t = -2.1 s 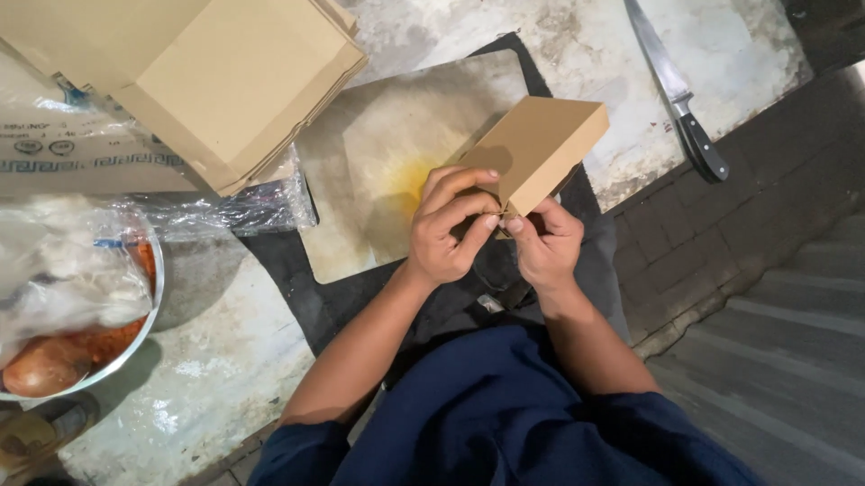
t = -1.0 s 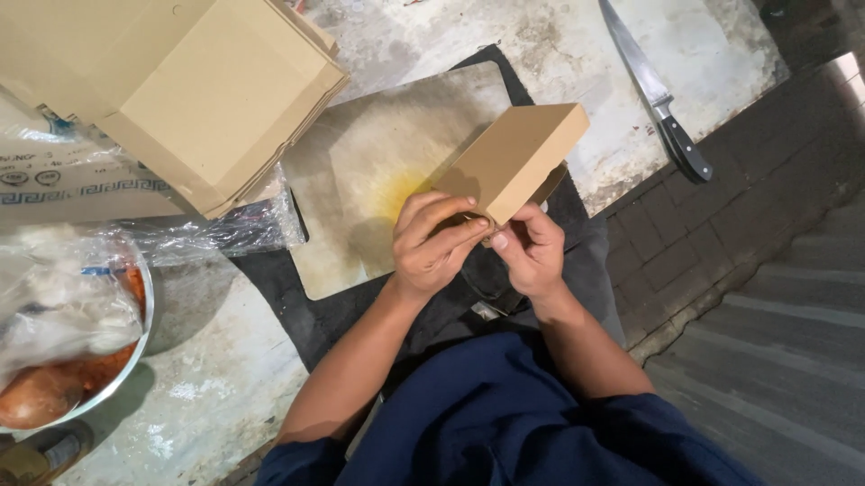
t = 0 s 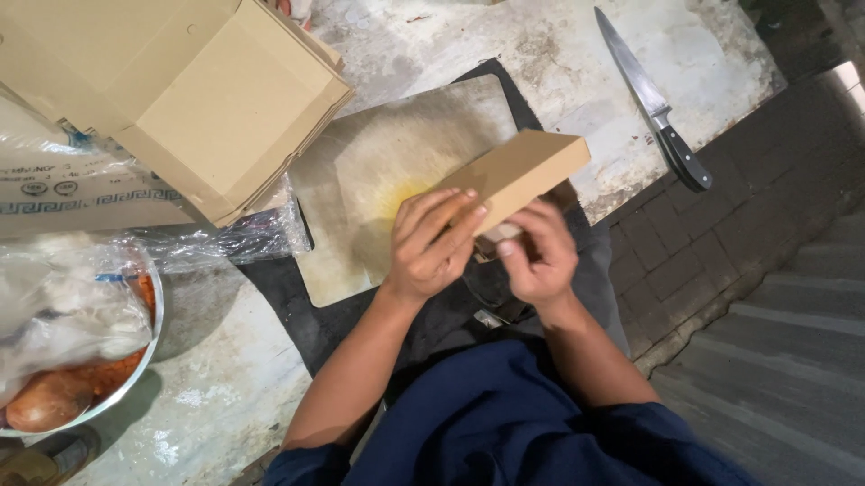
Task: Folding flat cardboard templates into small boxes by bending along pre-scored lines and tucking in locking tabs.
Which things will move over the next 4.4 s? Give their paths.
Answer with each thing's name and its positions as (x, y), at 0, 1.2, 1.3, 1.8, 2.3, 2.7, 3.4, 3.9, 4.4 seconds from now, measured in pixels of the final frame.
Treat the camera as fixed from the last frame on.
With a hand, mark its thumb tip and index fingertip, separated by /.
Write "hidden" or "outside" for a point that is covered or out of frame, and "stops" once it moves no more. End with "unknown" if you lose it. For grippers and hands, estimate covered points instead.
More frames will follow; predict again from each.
folded brown cardboard box: (514, 182) (479, 182) (478, 181) (474, 178) (509, 181) (501, 167) (488, 156) stops
left hand: (475, 219)/(487, 208) (383, 187)/(378, 157) (378, 186)/(371, 155) (371, 182)/(363, 151) (450, 201)/(459, 185) (448, 200)/(458, 181) (458, 206)/(466, 186) (462, 215)/(471, 195) (472, 215)/(473, 193)
right hand: (503, 238)/(507, 213) (544, 200)/(556, 166) (544, 201)/(555, 170) (544, 199)/(551, 177) (548, 196)/(576, 157) (473, 243)/(536, 165) (480, 225)/(486, 199) (485, 219)/(480, 200) (482, 220)/(476, 202)

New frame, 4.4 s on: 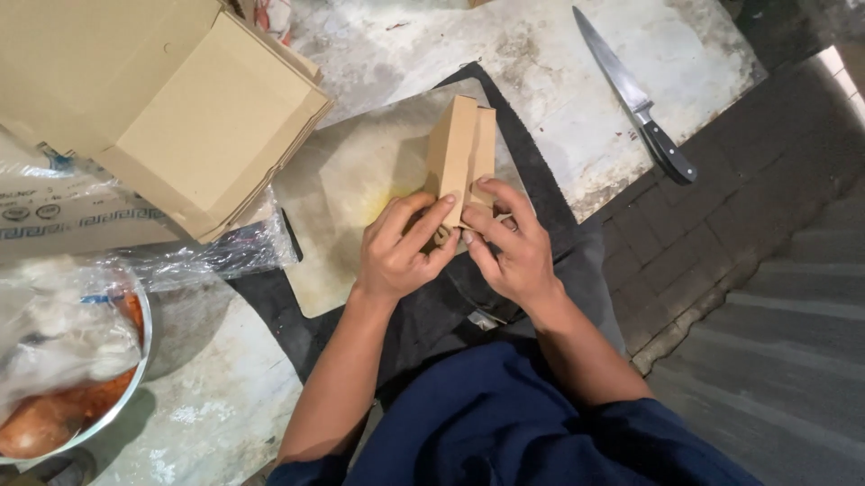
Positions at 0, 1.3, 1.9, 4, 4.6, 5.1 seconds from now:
brown cardboard box template: (146, 78) (146, 78) (146, 78) (146, 78) (146, 78) (128, 86)
left hand: (455, 222)/(454, 200) (461, 230)/(466, 204) (468, 225)/(463, 199) (454, 213)/(441, 236) (452, 203)/(439, 229) (451, 210)/(441, 229)
right hand: (466, 226)/(459, 209) (473, 233)/(476, 206) (498, 216)/(493, 190) outside (282, 191)/(235, 132) (275, 163)/(258, 149)

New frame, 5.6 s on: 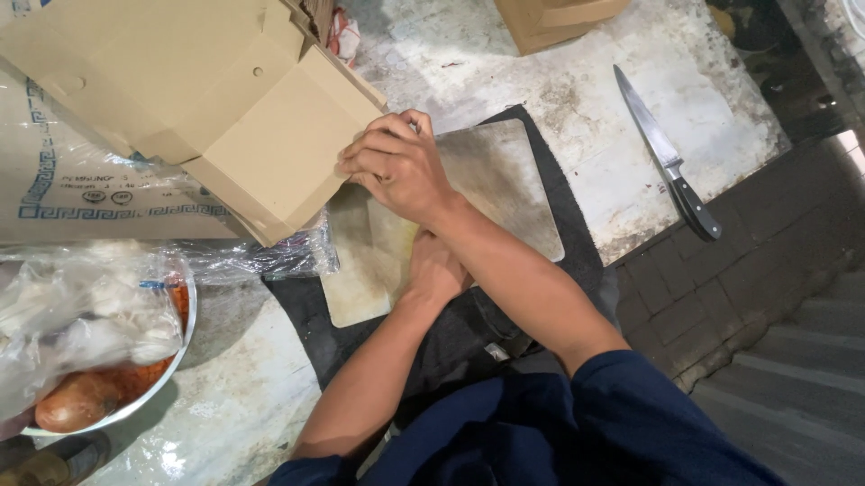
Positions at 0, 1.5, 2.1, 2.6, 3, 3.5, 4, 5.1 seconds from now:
brown cardboard box template: (216, 103) (473, 178) (551, 182) (550, 177) (600, 171) (542, 193) (572, 265) (518, 203)
left hand: (479, 239)/(470, 252) (450, 211)/(412, 173) (457, 207)/(428, 165) (460, 208)/(417, 164) (470, 214)/(415, 165) (463, 218)/(478, 198) (468, 212)/(459, 188) (461, 232)/(460, 204)
right hand: (337, 170)/(343, 170) (584, 215)/(602, 223) (659, 225)/(660, 218) (646, 231)/(658, 209) (750, 221)/(754, 217) (685, 193)/(713, 177) (563, 187)/(569, 187) (581, 203)/(600, 199)

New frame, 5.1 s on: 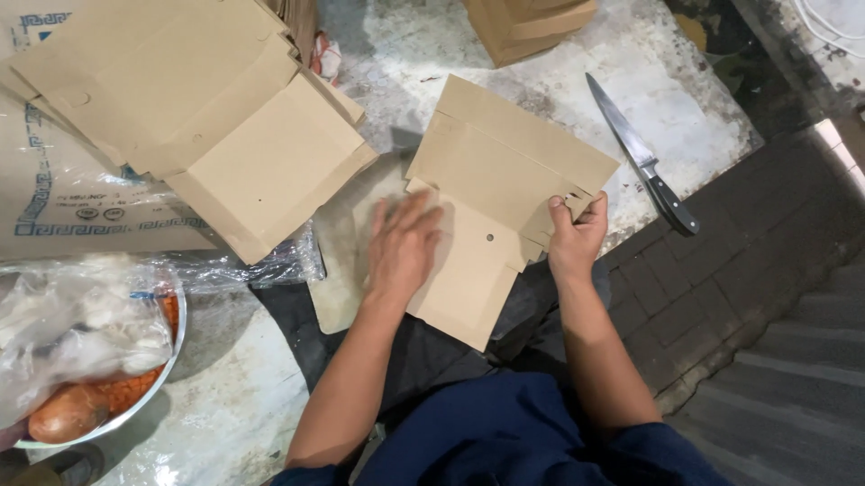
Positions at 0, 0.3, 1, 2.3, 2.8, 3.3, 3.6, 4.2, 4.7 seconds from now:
brown cardboard box template: (497, 205) (449, 210) (416, 221) (413, 225) (414, 226) (415, 223) (415, 225) (419, 232) (440, 229)
left hand: (441, 234)/(439, 207) (462, 229)/(451, 205) (458, 225)/(458, 226) (479, 235)/(472, 246) (481, 238)/(476, 247) (483, 238)/(487, 241) (475, 238)/(472, 245) (472, 247)/(474, 258) (474, 238)/(483, 221)
right hand: (558, 202)/(575, 197) (523, 212)/(556, 196) (491, 237)/(507, 226) (485, 236)/(494, 232) (487, 234)/(496, 232) (499, 242)/(493, 230) (487, 246)/(490, 235) (479, 264)/(484, 229) (532, 228)/(537, 209)

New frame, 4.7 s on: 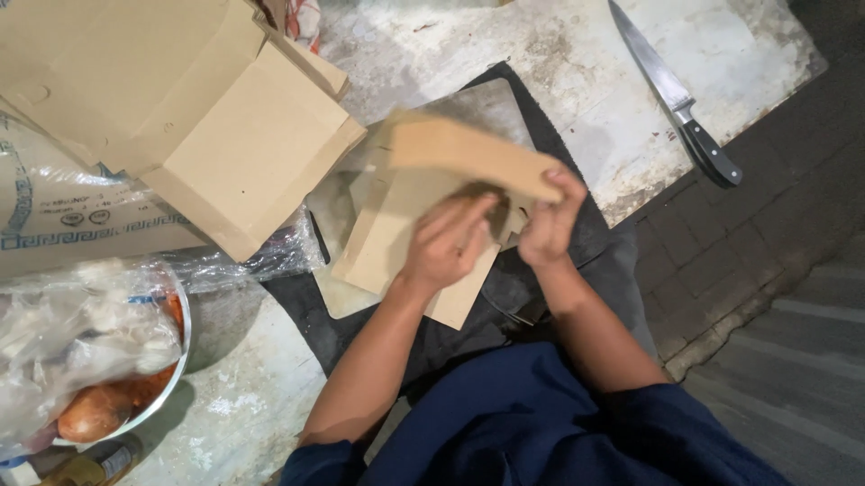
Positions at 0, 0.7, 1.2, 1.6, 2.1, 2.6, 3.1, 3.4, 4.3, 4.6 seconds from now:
brown cardboard box template: (446, 205) (506, 248) (512, 251) (504, 190) (555, 190) (555, 186) (552, 184) stops
left hand: (482, 217)/(490, 198) (474, 220)/(453, 168) (486, 231)/(487, 214) (440, 238)/(448, 184) (479, 216)/(473, 192) (478, 206)/(474, 200) (483, 209)/(475, 204) (478, 206)/(470, 205) (478, 212)/(471, 215) (481, 213)/(474, 215)
right hand: (547, 198)/(553, 177) (573, 207)/(567, 186) (594, 182)/(574, 170) (526, 241)/(532, 216) (502, 220)/(514, 203) (506, 204)/(510, 200) (500, 210)/(509, 207) (485, 216)/(494, 212) (489, 217)/(495, 215) (488, 219)/(494, 208)

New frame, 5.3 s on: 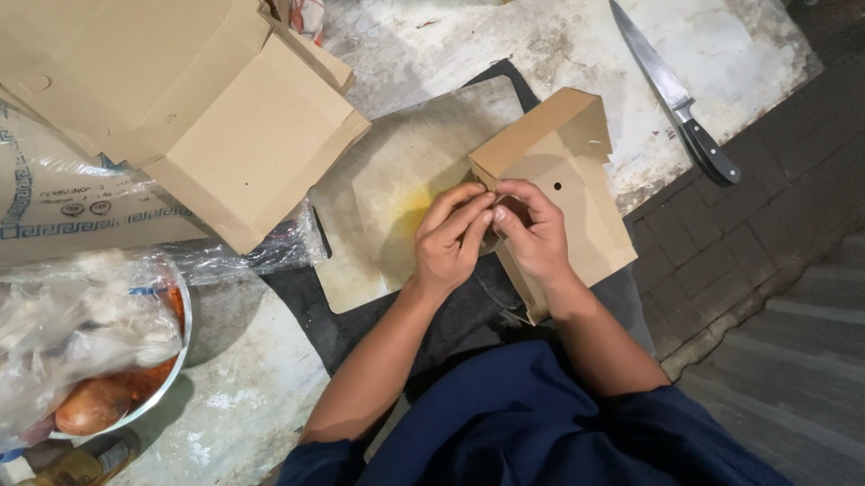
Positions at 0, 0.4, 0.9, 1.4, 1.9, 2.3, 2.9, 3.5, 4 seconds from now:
brown cardboard box template: (554, 192) (546, 194) (547, 195) (545, 193) (545, 189) (542, 173) (546, 169) (542, 171) (548, 179)
left hand: (492, 206)/(492, 192) (458, 190)/(446, 168) (507, 228)/(499, 203) (486, 207)/(480, 186) (461, 194)/(456, 191) (456, 187)/(455, 184) (480, 201)/(476, 195) (476, 204)/(475, 200) (486, 210)/(480, 215)
right hand: (496, 209)/(496, 188) (467, 238)/(477, 189) (507, 189)/(500, 188) (505, 193)/(497, 193) (482, 236)/(484, 210) (510, 204)/(511, 202) (497, 204)/(499, 190) (489, 211)/(496, 200) (495, 208)/(496, 199)

